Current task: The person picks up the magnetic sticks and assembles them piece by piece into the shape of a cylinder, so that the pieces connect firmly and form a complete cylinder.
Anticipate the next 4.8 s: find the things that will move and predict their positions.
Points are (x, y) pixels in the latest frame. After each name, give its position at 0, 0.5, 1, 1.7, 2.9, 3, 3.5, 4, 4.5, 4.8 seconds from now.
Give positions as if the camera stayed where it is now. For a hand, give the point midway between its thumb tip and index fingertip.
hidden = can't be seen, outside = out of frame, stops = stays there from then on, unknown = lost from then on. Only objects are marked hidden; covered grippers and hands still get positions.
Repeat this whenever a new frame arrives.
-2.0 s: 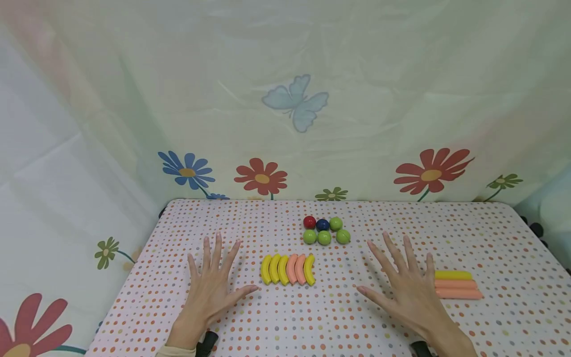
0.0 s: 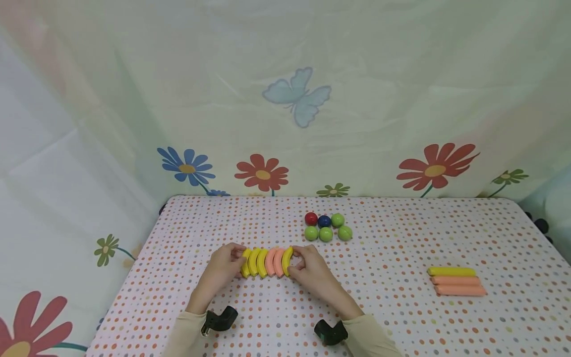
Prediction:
yellow curved magnetic stick: (286, 261) (273, 261) (275, 265) hidden (307, 269) (307, 268) (314, 268) (315, 268) (323, 267) (336, 264)
pink curved magnetic stick: (277, 262) (265, 261) stops
pink curved magnetic stick: (269, 262) (257, 261) stops
bunch of three yellow curved sticks: (253, 262) (242, 261) stops
green magnetic ball: (344, 233) (344, 233) (344, 233) (344, 233) (335, 264) (331, 267) (330, 268) (331, 269) (342, 268) (358, 267)
left hand: (257, 255) (247, 254) (252, 247) (294, 261) (318, 273) (319, 273) (325, 272) (327, 272) (326, 269) (307, 251)
right hand: (303, 259) (288, 261) (311, 262) (384, 244) (342, 266) (340, 268) (339, 271) (338, 273) (347, 273) (362, 270)

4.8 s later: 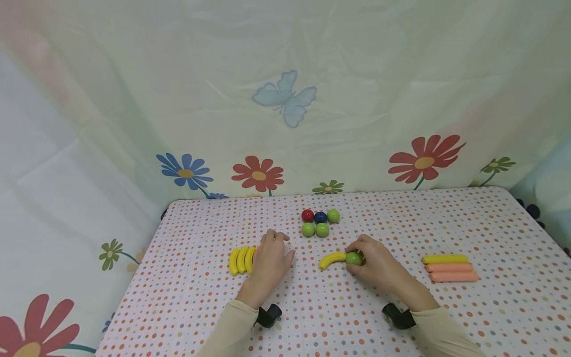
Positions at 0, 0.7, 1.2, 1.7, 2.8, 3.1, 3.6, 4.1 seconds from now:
yellow curved magnetic stick: (333, 258) (354, 257) (339, 252) (330, 254) stops
pink curved magnetic stick: (265, 258) (265, 258) (265, 258) (265, 258) (265, 258) (265, 258) (274, 258) (282, 257)
green magnetic ball: (354, 259) (377, 260) (360, 257) (350, 259) (347, 260) (346, 264) (345, 270) (343, 277)
green magnetic ball: (308, 229) (308, 233) (307, 262) (312, 262) (313, 260) (312, 261) stops
left hand: (305, 246) (322, 235) (323, 263) (329, 265) (327, 263) (326, 261) (287, 250) (295, 258)
right hand: (358, 262) (381, 262) (366, 257) (356, 261) (355, 263) (341, 256) (337, 256) (338, 261)

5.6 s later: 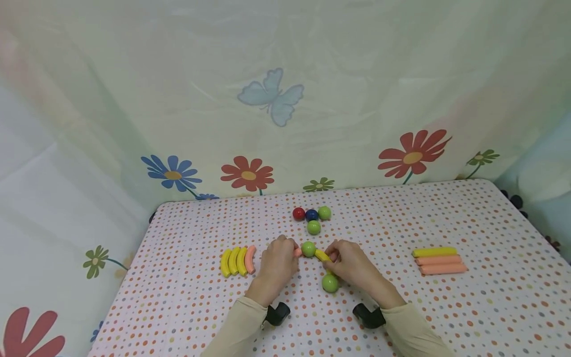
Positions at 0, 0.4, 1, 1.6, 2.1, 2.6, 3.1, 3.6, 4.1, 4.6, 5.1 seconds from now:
yellow curved magnetic stick: (325, 258) (326, 264) (336, 271) (347, 279) (353, 283) (354, 282) (353, 283) (353, 283) (353, 282) (354, 282) (348, 286)
pink curved magnetic stick: (297, 253) (296, 254) (294, 255) (319, 248) (334, 247) (335, 247) (335, 247) (335, 247) (333, 246) (333, 246) (333, 251)
pink curved magnetic stick: (249, 259) (249, 259) (249, 259) (249, 259) (249, 259) (249, 259) (249, 259) (249, 259) (260, 258) (272, 258) (283, 257)
green magnetic ball: (309, 249) (306, 250) (303, 251) (337, 255) (350, 258) (351, 259) (353, 259) (352, 259) (345, 261) (345, 262) (345, 267)
green magnetic ball: (314, 227) (314, 227) (314, 227) (314, 227) (312, 234) (308, 250) (316, 249) stops
left hand: (309, 255) (309, 256) (301, 254) (321, 229) (327, 236) (327, 252) (335, 253) (336, 252) (294, 244) (269, 249) (296, 259)
right hand: (338, 262) (333, 253) (317, 253) (348, 255) (363, 260) (362, 259) (362, 260) (361, 260) (354, 249) (352, 249) (351, 254)

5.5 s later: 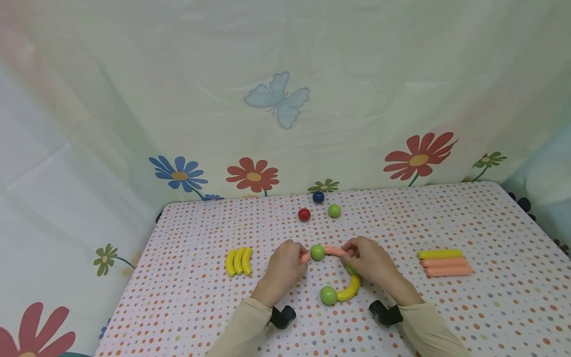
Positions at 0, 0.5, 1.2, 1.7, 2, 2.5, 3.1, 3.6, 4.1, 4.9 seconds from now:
yellow curved magnetic stick: (351, 289) (348, 292) (342, 298) (321, 295) (315, 294) (323, 297) stops
green magnetic ball: (328, 296) (326, 297) (325, 296) (308, 289) (304, 286) stops
green magnetic ball: (352, 269) (352, 271) (344, 277) (344, 277) (344, 277) (344, 277) (344, 277) (344, 277) (341, 286) (342, 285)
right hand: (354, 257) (351, 256) (336, 300) (316, 291) (314, 288) (326, 258) (327, 254) (331, 253) (351, 296) (418, 254)

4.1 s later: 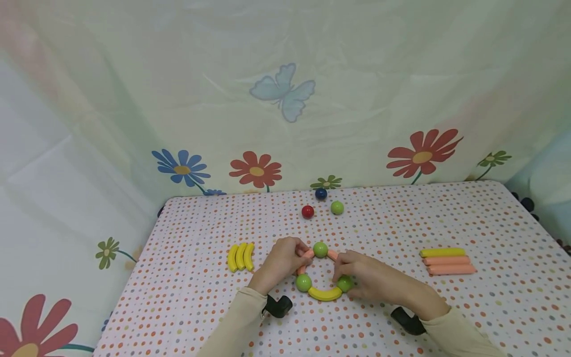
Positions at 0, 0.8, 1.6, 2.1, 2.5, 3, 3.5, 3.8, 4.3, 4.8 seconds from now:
yellow straight magnetic stick: (443, 253) hidden (413, 243) (322, 229) (320, 231) stops
right hand: (353, 293) (420, 253) (411, 246) (333, 224) (332, 226) (331, 232) (335, 231) (354, 233) (439, 252) (446, 250)

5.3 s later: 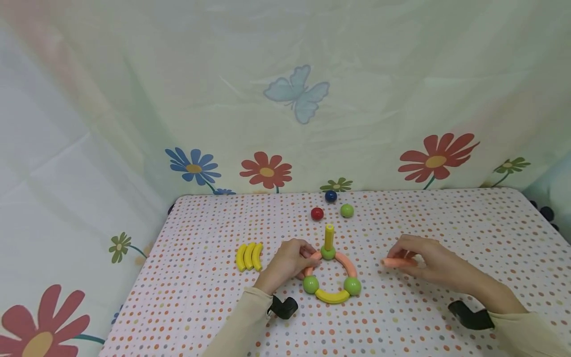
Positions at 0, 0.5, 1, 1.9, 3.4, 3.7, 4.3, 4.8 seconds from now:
pink straight magnetic stick: (401, 263) (357, 269) stops
pink straight magnetic stick: (464, 277) (464, 277) (464, 277) hidden (357, 229) (307, 258) (304, 271) (308, 273)
right hand: (404, 265) (369, 267) (367, 271) (419, 268) (367, 235) (318, 259) (313, 271) (317, 272)

